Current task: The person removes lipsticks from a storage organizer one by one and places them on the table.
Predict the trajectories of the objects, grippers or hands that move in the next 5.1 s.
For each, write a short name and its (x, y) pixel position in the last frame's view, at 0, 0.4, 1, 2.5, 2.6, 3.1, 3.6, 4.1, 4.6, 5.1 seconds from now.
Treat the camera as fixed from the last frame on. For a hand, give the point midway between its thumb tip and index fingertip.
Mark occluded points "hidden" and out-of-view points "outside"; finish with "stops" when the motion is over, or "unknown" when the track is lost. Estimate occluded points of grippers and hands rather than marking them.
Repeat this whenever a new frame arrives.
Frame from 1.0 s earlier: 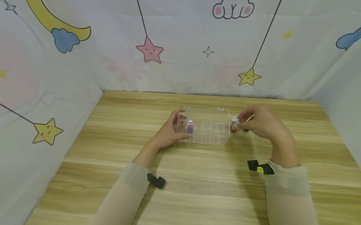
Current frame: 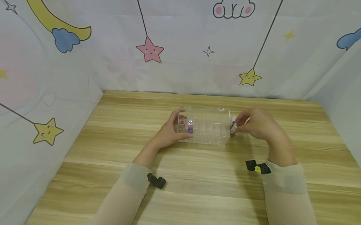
right hand: (232, 127) (230, 128) (229, 130) (228, 129) (228, 127) (225, 122) (220, 121) (213, 121) (207, 121) (200, 122)

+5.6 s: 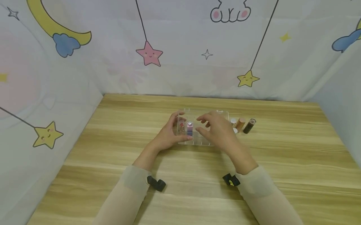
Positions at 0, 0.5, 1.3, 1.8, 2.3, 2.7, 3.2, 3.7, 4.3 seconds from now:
pink and blue gradient lipstick: (190, 129) (190, 129) (191, 131) (191, 131) (192, 128) (194, 125) (198, 123) (204, 120) (210, 119)
right hand: (194, 124) (187, 125) (187, 128) (188, 127) (189, 123) (191, 119) (196, 116) (202, 114) (207, 114)

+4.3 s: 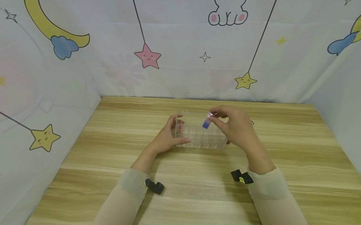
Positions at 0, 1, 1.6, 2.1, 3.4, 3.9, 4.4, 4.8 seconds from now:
pink and blue gradient lipstick: (208, 121) (216, 122) (223, 122) (230, 121) (244, 127) (244, 129) (242, 132) (240, 134)
right hand: (205, 116) (213, 118) (221, 118) (227, 116) (240, 122) (240, 125) (240, 128) (239, 131)

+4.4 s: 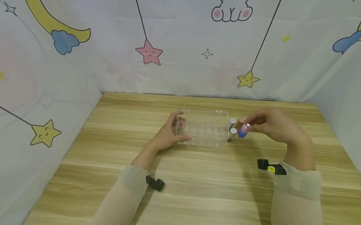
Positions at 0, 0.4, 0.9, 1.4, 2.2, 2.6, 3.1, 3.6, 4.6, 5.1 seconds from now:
pink and blue gradient lipstick: (244, 131) (242, 132) (240, 133) (240, 134) (239, 135) (239, 135) (239, 135) (241, 138) stops
right hand: (241, 127) (240, 129) (238, 131) (237, 132) (237, 134) (237, 134) (236, 131) (232, 126) (221, 124) (213, 125)

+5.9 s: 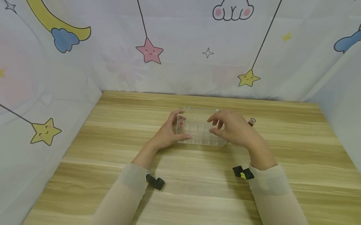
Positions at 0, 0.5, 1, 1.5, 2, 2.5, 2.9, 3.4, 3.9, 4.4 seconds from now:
right hand: (206, 127) (205, 127) (202, 127) (194, 127) (188, 124) (182, 124) stops

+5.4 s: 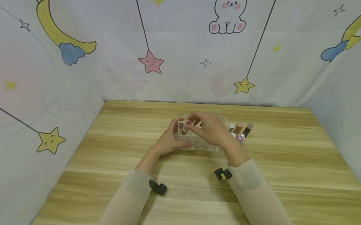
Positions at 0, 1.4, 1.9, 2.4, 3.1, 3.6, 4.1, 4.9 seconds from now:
gold lipstick with red top: (186, 129) (199, 128) (205, 127) (210, 127) (216, 127) (223, 126) (229, 125) (237, 124)
right hand: (183, 124) (198, 124) (204, 123) (210, 122) (216, 122) (223, 121) (229, 120) (237, 119)

